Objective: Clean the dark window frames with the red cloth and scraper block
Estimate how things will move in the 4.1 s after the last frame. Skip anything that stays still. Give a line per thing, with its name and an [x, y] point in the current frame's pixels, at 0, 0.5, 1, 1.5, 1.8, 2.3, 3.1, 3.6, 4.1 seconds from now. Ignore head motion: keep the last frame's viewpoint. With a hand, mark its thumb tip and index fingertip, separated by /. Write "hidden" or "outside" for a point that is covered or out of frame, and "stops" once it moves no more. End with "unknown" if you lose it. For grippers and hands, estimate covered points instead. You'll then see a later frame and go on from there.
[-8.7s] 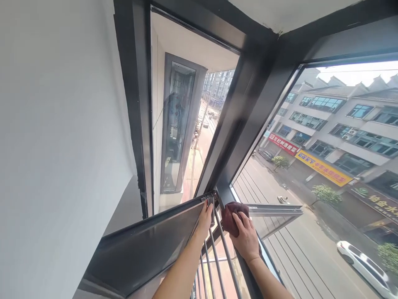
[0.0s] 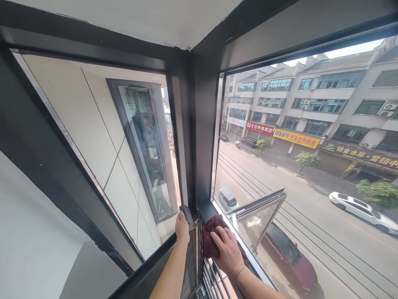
dark red cloth: [215, 234] [214, 236] [214, 237] [215, 231] [216, 237] [215, 235] [212, 220] [204, 215] [204, 214]
gray scraper block: hidden hidden [195, 210] [197, 210] [197, 211] [201, 223] [144, 240] [147, 238] [149, 235]
right hand: [217, 255]/[211, 235] [216, 254]/[211, 235] [218, 252]/[212, 234] [216, 252]/[212, 234] [216, 253]/[211, 234] [215, 253]/[211, 235] [211, 227]/[208, 214] [201, 237]/[195, 224] [200, 219]/[196, 208]

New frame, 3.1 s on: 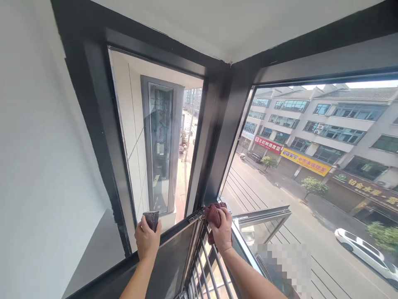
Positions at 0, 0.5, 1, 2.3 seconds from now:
dark red cloth: [215, 217] [206, 212] [207, 211] [227, 244]
gray scraper block: [151, 221] [153, 221] [155, 219] [152, 212]
right hand: [214, 222]/[213, 211] [201, 232]/[197, 219] [204, 214]/[200, 203] [222, 249]/[220, 231]

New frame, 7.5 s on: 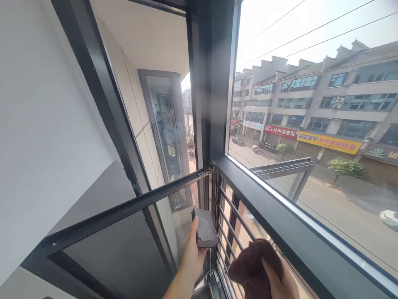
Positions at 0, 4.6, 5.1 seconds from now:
dark red cloth: [255, 267] hidden outside

